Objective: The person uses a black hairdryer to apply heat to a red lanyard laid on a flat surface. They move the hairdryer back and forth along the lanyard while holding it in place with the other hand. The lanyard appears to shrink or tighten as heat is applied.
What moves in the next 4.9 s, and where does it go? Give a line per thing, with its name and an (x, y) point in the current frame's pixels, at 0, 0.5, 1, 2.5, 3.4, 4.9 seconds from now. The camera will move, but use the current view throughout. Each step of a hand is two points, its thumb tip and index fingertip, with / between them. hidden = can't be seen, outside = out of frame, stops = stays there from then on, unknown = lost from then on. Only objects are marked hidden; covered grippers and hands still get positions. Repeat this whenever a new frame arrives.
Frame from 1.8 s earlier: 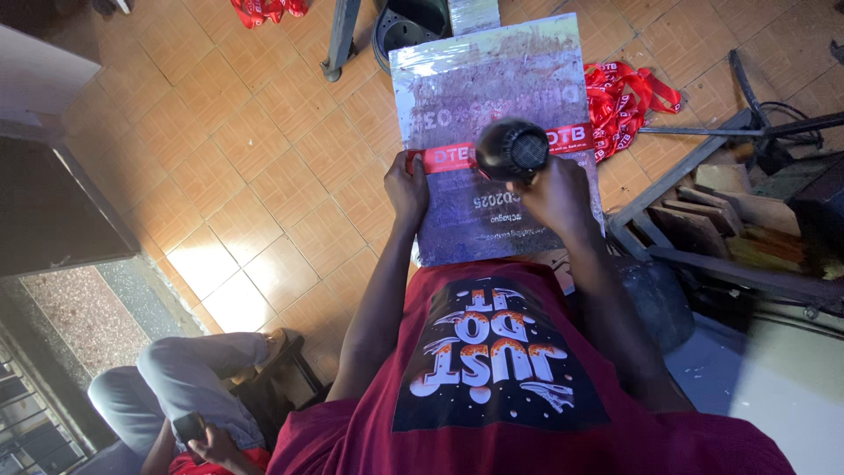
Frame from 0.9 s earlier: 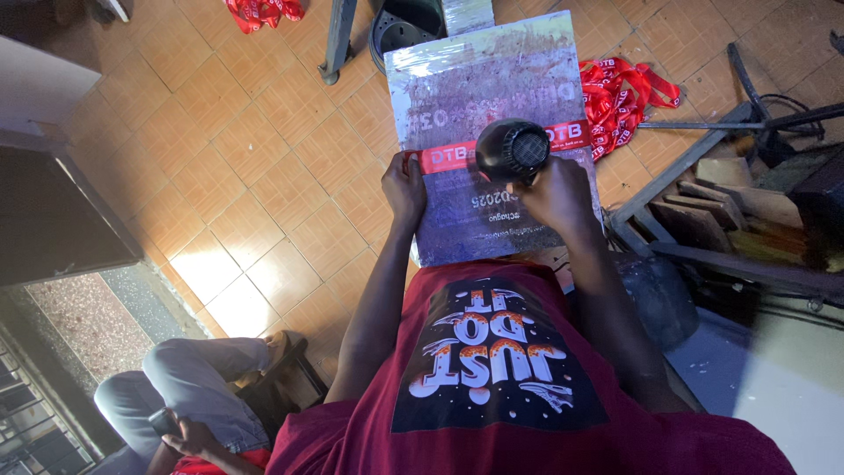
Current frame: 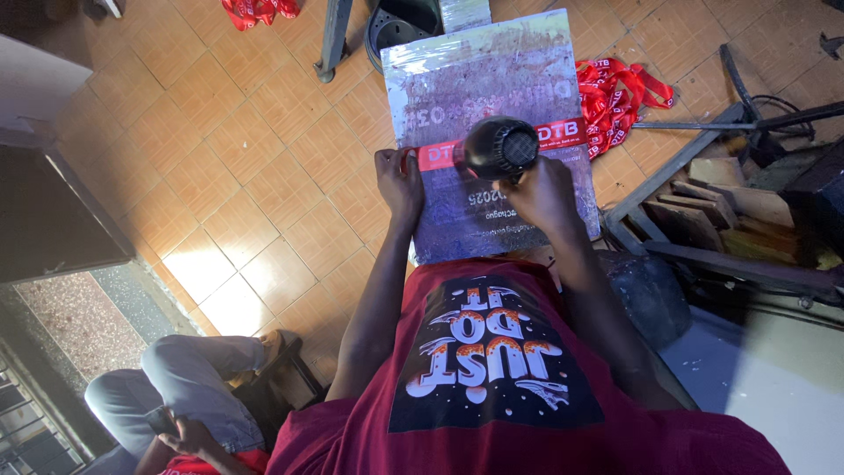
black hairdryer: (500, 149) (511, 145) (494, 144) (463, 152) (497, 135) (502, 150)
red printed lanyard: (443, 156) (449, 155) (434, 156) (514, 136) (448, 153) (445, 151)
left hand: (410, 153)/(410, 151) (403, 154)/(404, 154) (405, 156)/(391, 136) (412, 153)/(409, 151) stops
right hand: (500, 181)/(520, 186) (505, 175)/(530, 181) (491, 179)/(508, 180) (476, 184)/(492, 178) (496, 164)/(519, 165) (500, 182)/(529, 185)

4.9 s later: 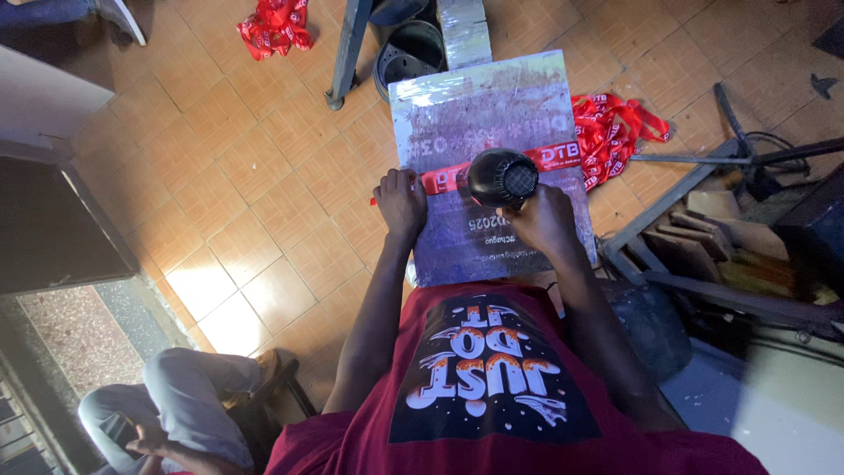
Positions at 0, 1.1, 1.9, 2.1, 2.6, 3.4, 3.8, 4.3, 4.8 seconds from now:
black hairdryer: (502, 178) (524, 166) (485, 164) (503, 166) (501, 175) (475, 166) (502, 161) (498, 169) (485, 177)
red printed lanyard: (448, 178) (470, 172) (441, 183) (454, 181) (451, 181) (524, 163) (452, 181) (449, 181) (440, 183)
left hand: (419, 178)/(414, 178) (455, 172)/(450, 166) (428, 180)/(420, 173) (425, 179)/(420, 174) (416, 175)/(417, 175) stops
right hand: (500, 209)/(528, 212) (518, 196)/(544, 200) (489, 194)/(512, 193) (507, 199)/(527, 195) (500, 208)/(520, 206) (483, 198)/(500, 194) (507, 196)/(523, 193) (508, 201)/(520, 199) (492, 208)/(509, 206)

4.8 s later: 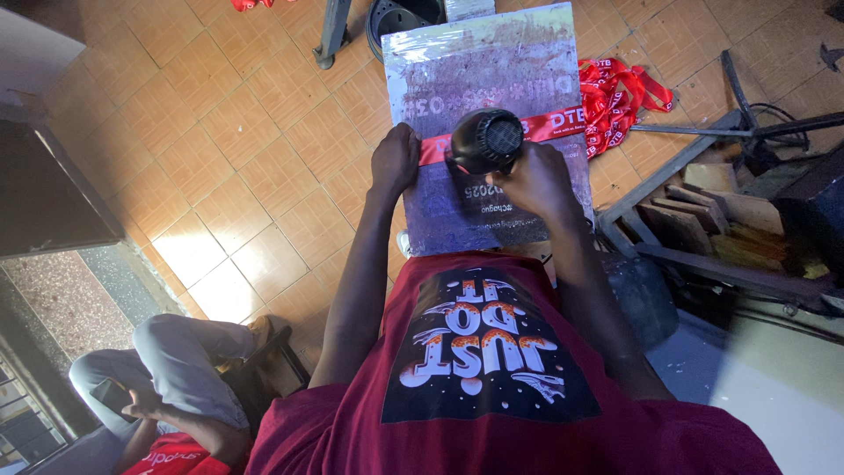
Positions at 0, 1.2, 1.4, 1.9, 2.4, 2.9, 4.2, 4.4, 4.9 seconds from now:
black hairdryer: (487, 141) (515, 132) (521, 127) (484, 128) (502, 142) (474, 132) (495, 144) (469, 151) (501, 135)
red printed lanyard: (438, 148) (464, 144) (462, 148) (437, 152) (449, 150) (430, 154) (443, 151) (520, 135) (449, 149)
left hand: (417, 136)/(411, 141) (451, 145)/(444, 138) (428, 154)/(419, 151) (422, 144)/(413, 140) (418, 143)/(412, 139) stops
right hand: (493, 175)/(511, 173) (519, 170)/(535, 165) (524, 168)/(540, 160) (493, 166)/(509, 159) (507, 180)/(525, 175) (483, 167)/(499, 163) (501, 180)/(516, 177) (479, 183)/(495, 178) (506, 173)/(524, 168)

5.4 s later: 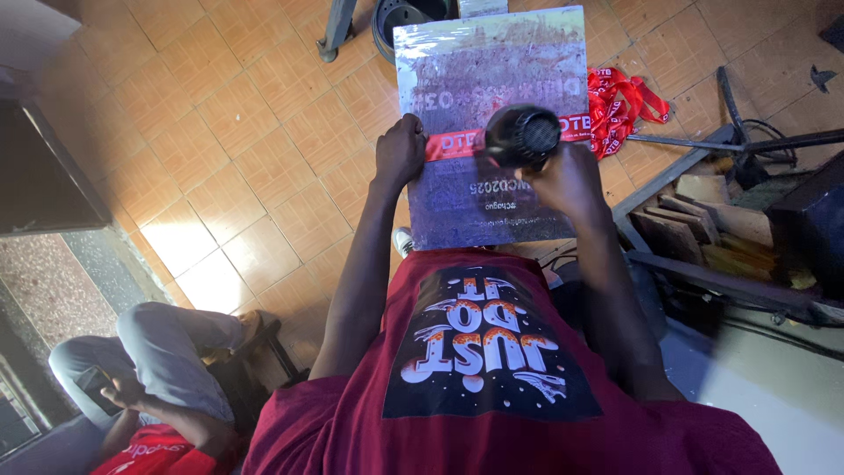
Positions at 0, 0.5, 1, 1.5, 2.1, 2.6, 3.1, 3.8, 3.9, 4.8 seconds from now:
black hairdryer: (522, 137) (499, 129) (546, 122) (506, 121) (527, 125) (495, 126) (527, 128) (489, 136) (490, 133) (492, 128)
red printed lanyard: (464, 142) (447, 144) (481, 143) (451, 146) (466, 145) (441, 148) (466, 145) (439, 148) stops
left hand: (423, 135)/(417, 130) (429, 140)/(419, 132) (452, 142)/(448, 135) (425, 141)/(415, 137) (423, 138)/(417, 136) (422, 133)/(417, 135) (424, 133)/(417, 135) (421, 135)/(416, 136) (422, 135)/(416, 136) (426, 142)/(417, 137)
right hand: (523, 167)/(544, 172) (502, 163)/(519, 160) (540, 161)/(555, 152) (507, 160)/(522, 156) (526, 166)/(543, 158) (498, 165)/(514, 159) (525, 169)/(543, 161) (497, 173)/(512, 167) (493, 170)/(509, 165) (496, 164)/(510, 161)

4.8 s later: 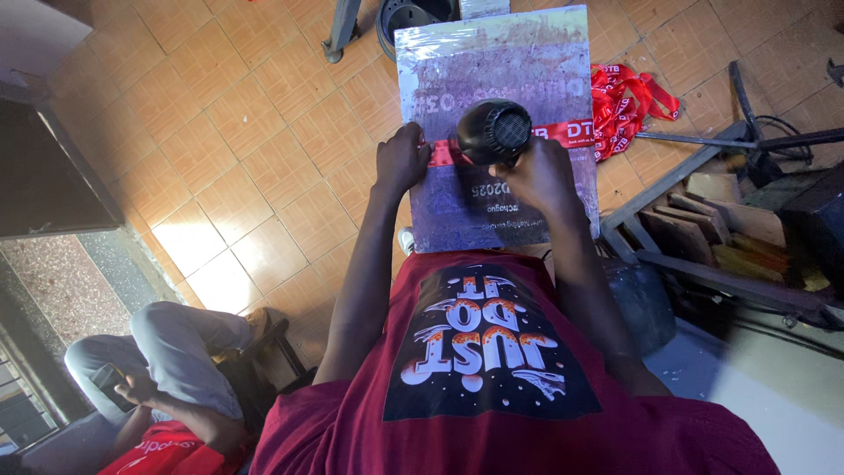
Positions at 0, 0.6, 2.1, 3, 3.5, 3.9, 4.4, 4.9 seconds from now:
black hairdryer: (494, 132) (526, 139) (527, 141) (499, 136) (510, 144) (541, 138) (526, 146) (529, 123)
red printed lanyard: (443, 153) (470, 148) (471, 149) (444, 154) (450, 151) (471, 148) stops
left hand: (429, 146)/(420, 141) (461, 144)/(449, 133) (436, 145)/(427, 134) (435, 143)/(426, 133) (432, 141)/(426, 133) (427, 137)/(425, 133) (428, 146)/(423, 134) (428, 147)/(424, 134)
right hand: (498, 169)/(512, 165) (528, 164)/(548, 173) (530, 171)/(550, 168) (504, 175)/(517, 165) (510, 177)/(524, 170) (529, 177)/(545, 174) (524, 182)/(538, 177) (515, 169)/(528, 154)

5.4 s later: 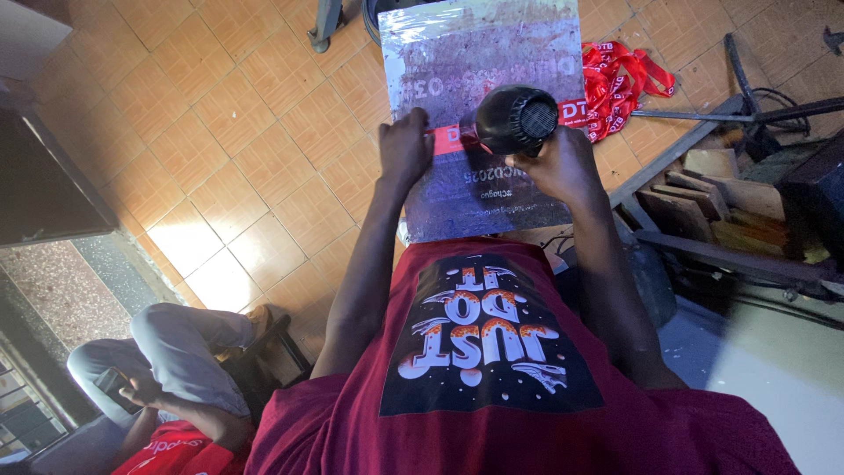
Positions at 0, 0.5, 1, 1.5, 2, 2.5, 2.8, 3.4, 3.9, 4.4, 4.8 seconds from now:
black hairdryer: (516, 120) (539, 120) (499, 107) (522, 113) (509, 114) (503, 116) (484, 111) (525, 120) (484, 116) (498, 123) (500, 104)
red printed lanyard: (452, 137) (457, 133) (443, 130) (461, 130) (452, 129) (449, 131) (433, 134) (465, 128) (434, 132) (444, 133) (447, 133)
left hand: (432, 136)/(425, 123) (392, 140)/(390, 128) (421, 130)/(407, 115) (416, 126)/(412, 122) stops
right hand: (517, 158)/(525, 144) (530, 165)/(540, 154) (500, 147)/(515, 138) (521, 150)/(539, 147) (515, 145)/(531, 144) (504, 153)/(525, 148) (490, 150)/(506, 144) (527, 157)/(544, 153) (488, 151)/(510, 143) (499, 161)/(513, 153) (506, 143)/(522, 128)

